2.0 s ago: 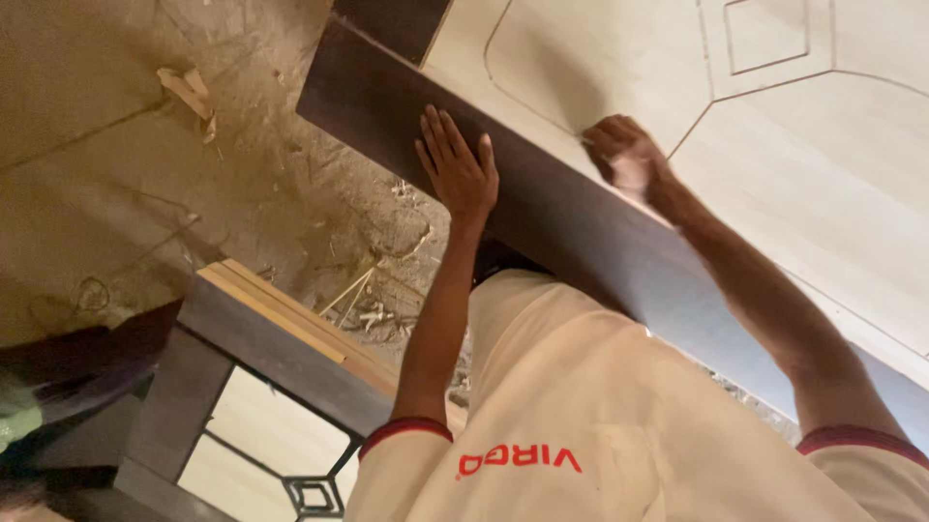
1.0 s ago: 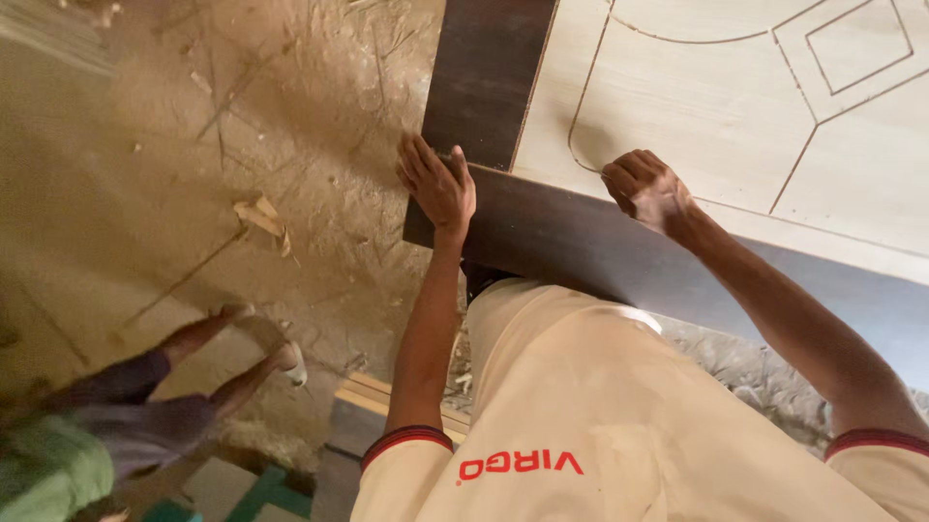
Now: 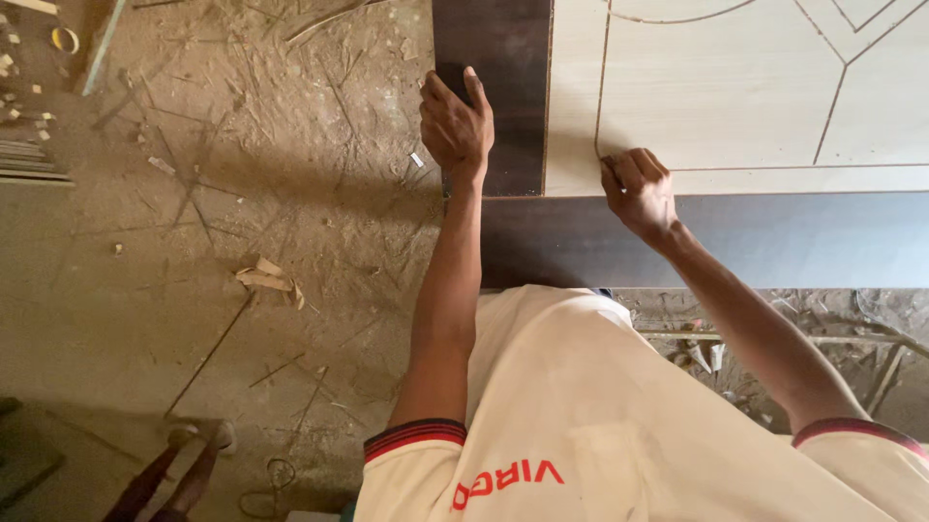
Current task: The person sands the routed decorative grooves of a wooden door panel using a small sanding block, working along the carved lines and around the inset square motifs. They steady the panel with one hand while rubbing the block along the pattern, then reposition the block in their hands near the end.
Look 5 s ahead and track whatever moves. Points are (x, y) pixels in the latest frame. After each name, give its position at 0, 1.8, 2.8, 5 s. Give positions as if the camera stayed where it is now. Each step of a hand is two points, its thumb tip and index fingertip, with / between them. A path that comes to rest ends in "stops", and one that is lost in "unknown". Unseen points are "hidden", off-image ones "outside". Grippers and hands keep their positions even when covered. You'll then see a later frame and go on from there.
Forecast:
small dark sanding block: (611, 165) outside (577, 196) outside
left hand: (468, 64)/(430, 70) (476, 84)/(434, 82) (495, 91)/(439, 67) (489, 127)/(443, 106)
right hand: (605, 157)/(609, 160) outside (565, 185)/(572, 191) outside

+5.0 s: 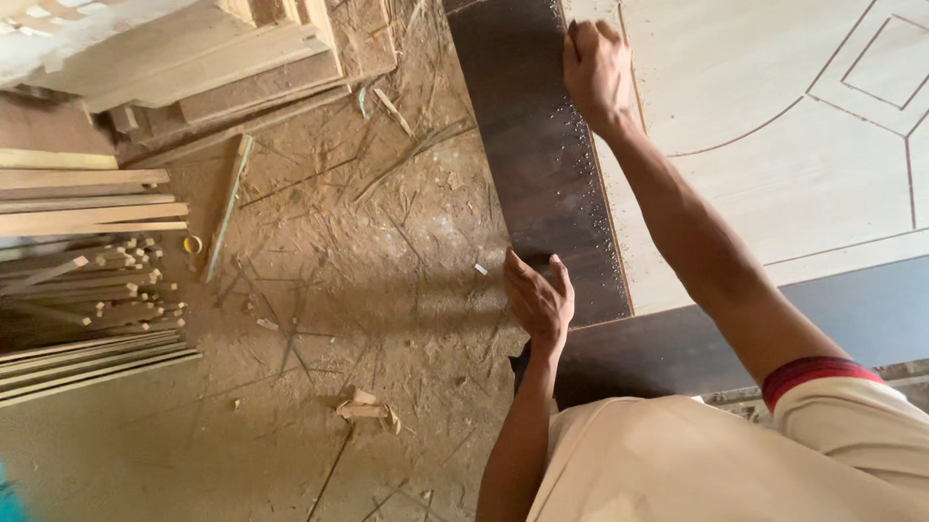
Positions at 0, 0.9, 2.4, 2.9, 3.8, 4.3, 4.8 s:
small dark sanding block: (572, 33) hidden (868, 117) (789, 83) (784, 90) (670, 149) (895, 123)
left hand: (554, 256)/(507, 248) (553, 251)/(505, 245) (515, 190)/(469, 216) (516, 194)/(466, 223) (514, 203)/(467, 228) (518, 201)/(470, 226) (514, 200)/(464, 221)

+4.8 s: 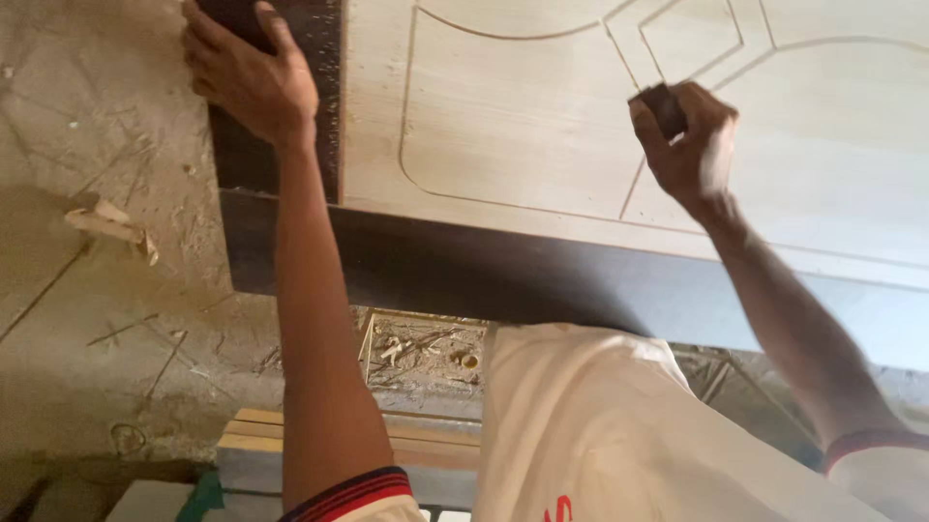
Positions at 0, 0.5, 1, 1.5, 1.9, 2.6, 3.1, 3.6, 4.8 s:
small dark sanding block: (660, 109) (635, 231) (649, 190) (654, 167) (664, 122) (636, 81) outside outside outside
right hand: (625, 103)/(634, 115) (623, 219)/(631, 238) (642, 174)/(644, 192) (648, 144)/(648, 163) (655, 116)/(661, 118) (625, 70)/(629, 73) outside outside outside

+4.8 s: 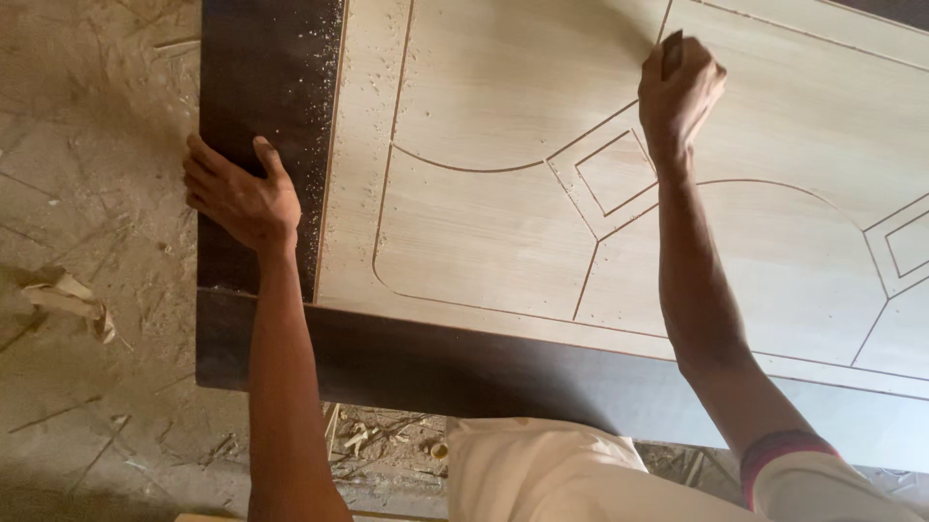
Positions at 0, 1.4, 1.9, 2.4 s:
small dark sanding block: (672, 52) (654, 100) (632, 92) (528, 152)
left hand: (259, 123)/(176, 122) (262, 127)/(179, 107) (470, 114)/(410, 74) (462, 116)/(408, 77)
right hand: (668, 38)/(663, 56) (670, 97)/(649, 92) (641, 88)/(625, 86) (530, 150)/(526, 143)

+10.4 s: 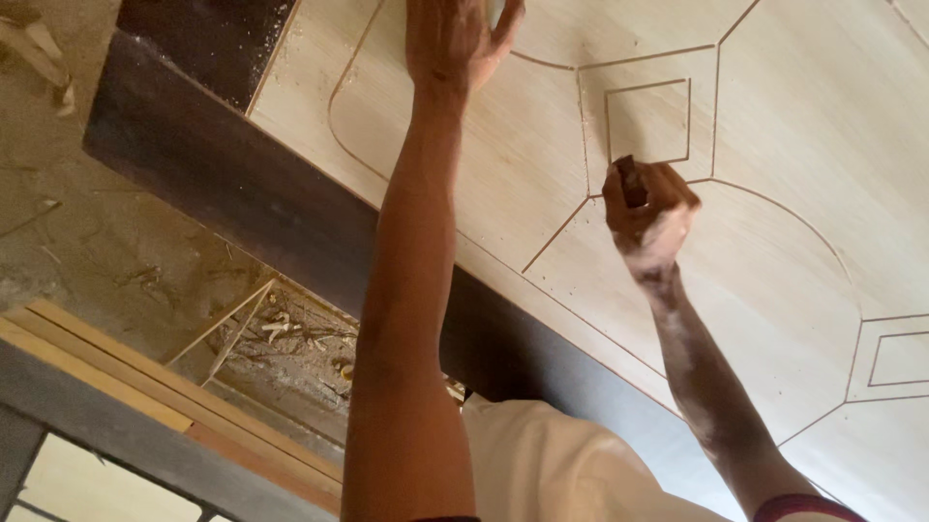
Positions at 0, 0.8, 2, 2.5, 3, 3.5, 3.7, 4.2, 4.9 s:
small dark sanding block: (630, 180) (818, 227) (724, 169) (821, 233) (824, 322) (816, 369) (812, 376) (810, 392) (790, 418)
right hand: (618, 166)/(621, 174) (803, 225)/(806, 230) (708, 160)/(711, 165) (799, 213)/(803, 218) (821, 312)/(817, 320) (812, 367)/(811, 374) (809, 369)/(807, 381) (805, 381)/(801, 393) (789, 405)/(784, 414)

